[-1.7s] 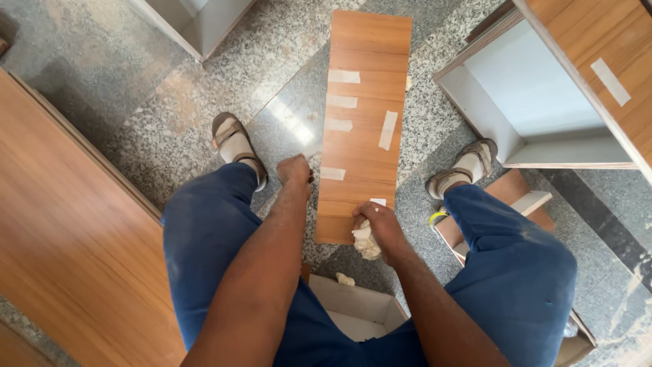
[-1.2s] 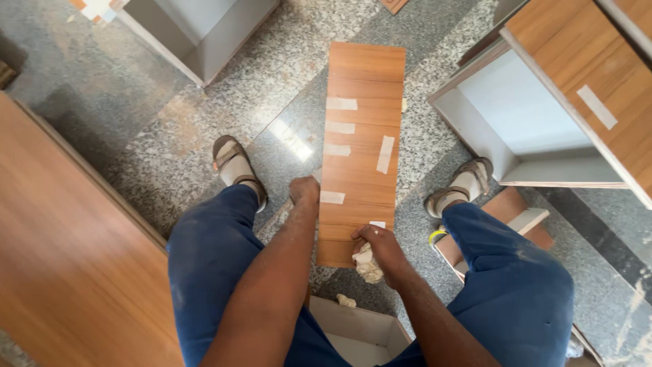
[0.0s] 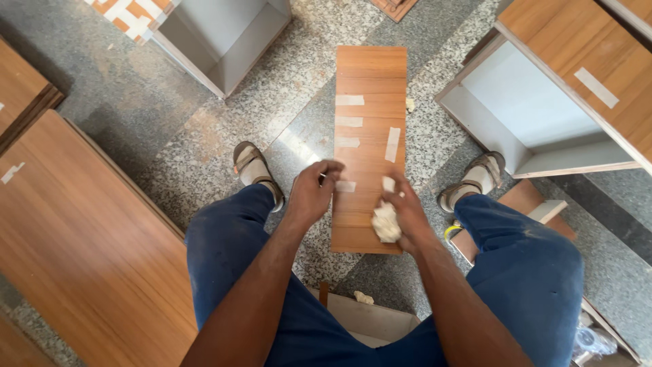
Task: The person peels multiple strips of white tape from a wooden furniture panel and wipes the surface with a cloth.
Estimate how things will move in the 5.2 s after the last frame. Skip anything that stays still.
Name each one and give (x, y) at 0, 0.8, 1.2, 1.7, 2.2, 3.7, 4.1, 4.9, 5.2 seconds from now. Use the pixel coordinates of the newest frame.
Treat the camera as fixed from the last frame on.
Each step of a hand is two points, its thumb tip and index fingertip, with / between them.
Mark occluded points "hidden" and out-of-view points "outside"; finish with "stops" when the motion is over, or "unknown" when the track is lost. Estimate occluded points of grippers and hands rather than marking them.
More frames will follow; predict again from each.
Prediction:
crumpled white wad: (386, 221) (375, 243) (375, 239) (377, 244) (380, 239) (367, 206) (359, 204) (353, 203) (352, 201)
left hand: (342, 173)/(344, 168) (350, 173)/(351, 175) (348, 169)/(348, 170) (340, 168)/(343, 171) (344, 192)/(347, 187) (352, 197)/(337, 186) (318, 175)/(317, 179) (306, 161)/(302, 163) (343, 168)/(335, 166)
right hand: (383, 191)/(386, 174) (367, 208)/(367, 226) (371, 214)/(360, 210) (373, 216)/(362, 217) (376, 213)/(369, 214) (359, 172)/(357, 177) (351, 183)/(356, 181) (339, 185)/(350, 164) (348, 172)/(347, 181)

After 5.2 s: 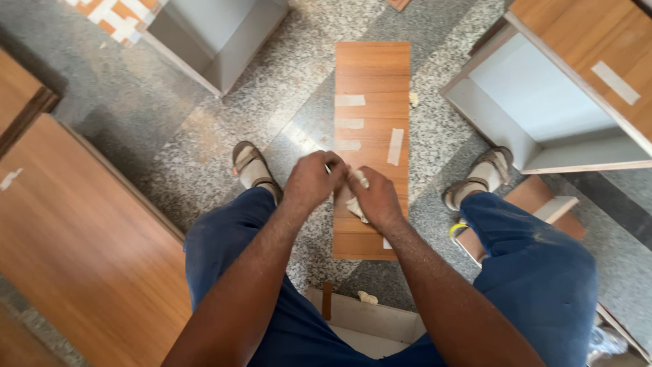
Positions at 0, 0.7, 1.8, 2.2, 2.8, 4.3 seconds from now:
crumpled white wad: (357, 204) (369, 207) (369, 205) (389, 188) (375, 195) (373, 196)
white tape strip: (348, 145) hidden (306, 139) (321, 142) (326, 148) hidden
left hand: (347, 171)/(339, 169) (356, 150)/(355, 143) (300, 127)/(302, 126) (326, 129)/(327, 127) (319, 135)/(330, 137) (350, 136)/(352, 130)
right hand: (352, 175)/(351, 183) (374, 172)/(367, 191) (369, 174)/(369, 160) (379, 152)/(379, 169) (359, 168)/(363, 177) (359, 167)/(367, 168)

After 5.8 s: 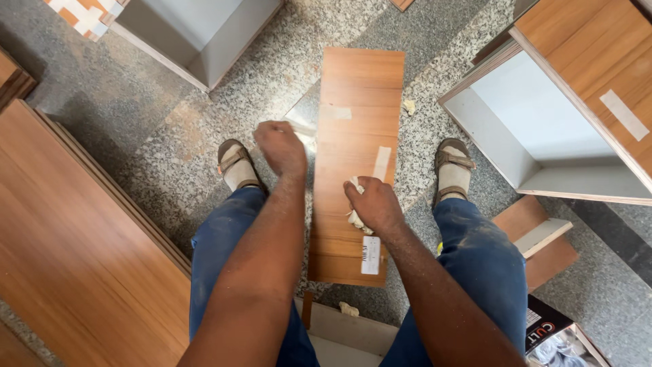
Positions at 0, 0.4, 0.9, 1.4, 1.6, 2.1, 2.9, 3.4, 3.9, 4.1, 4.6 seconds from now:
crumpled white wad: (358, 212) (361, 195) (364, 200) stops
white tape strip: (337, 112) (337, 112) (337, 112) hidden hidden hidden hidden hidden hidden hidden (330, 87)
left hand: (278, 126)/(274, 132) (314, 109)/(313, 108) (362, 131)/(344, 107) (349, 117)/(342, 110) (353, 123)/(345, 117) (348, 125)/(345, 119) (350, 123)/(348, 119) (350, 125)/(346, 121) (349, 128)/(349, 125) (348, 127)/(349, 119) (352, 118)/(332, 101)
right hand: (346, 183)/(350, 193) (358, 164)/(361, 147) (358, 171)/(357, 182) (351, 175)/(356, 190) (350, 175)/(356, 192) (349, 177)/(354, 191) (352, 175)/(356, 190) (349, 176)/(355, 193) stops

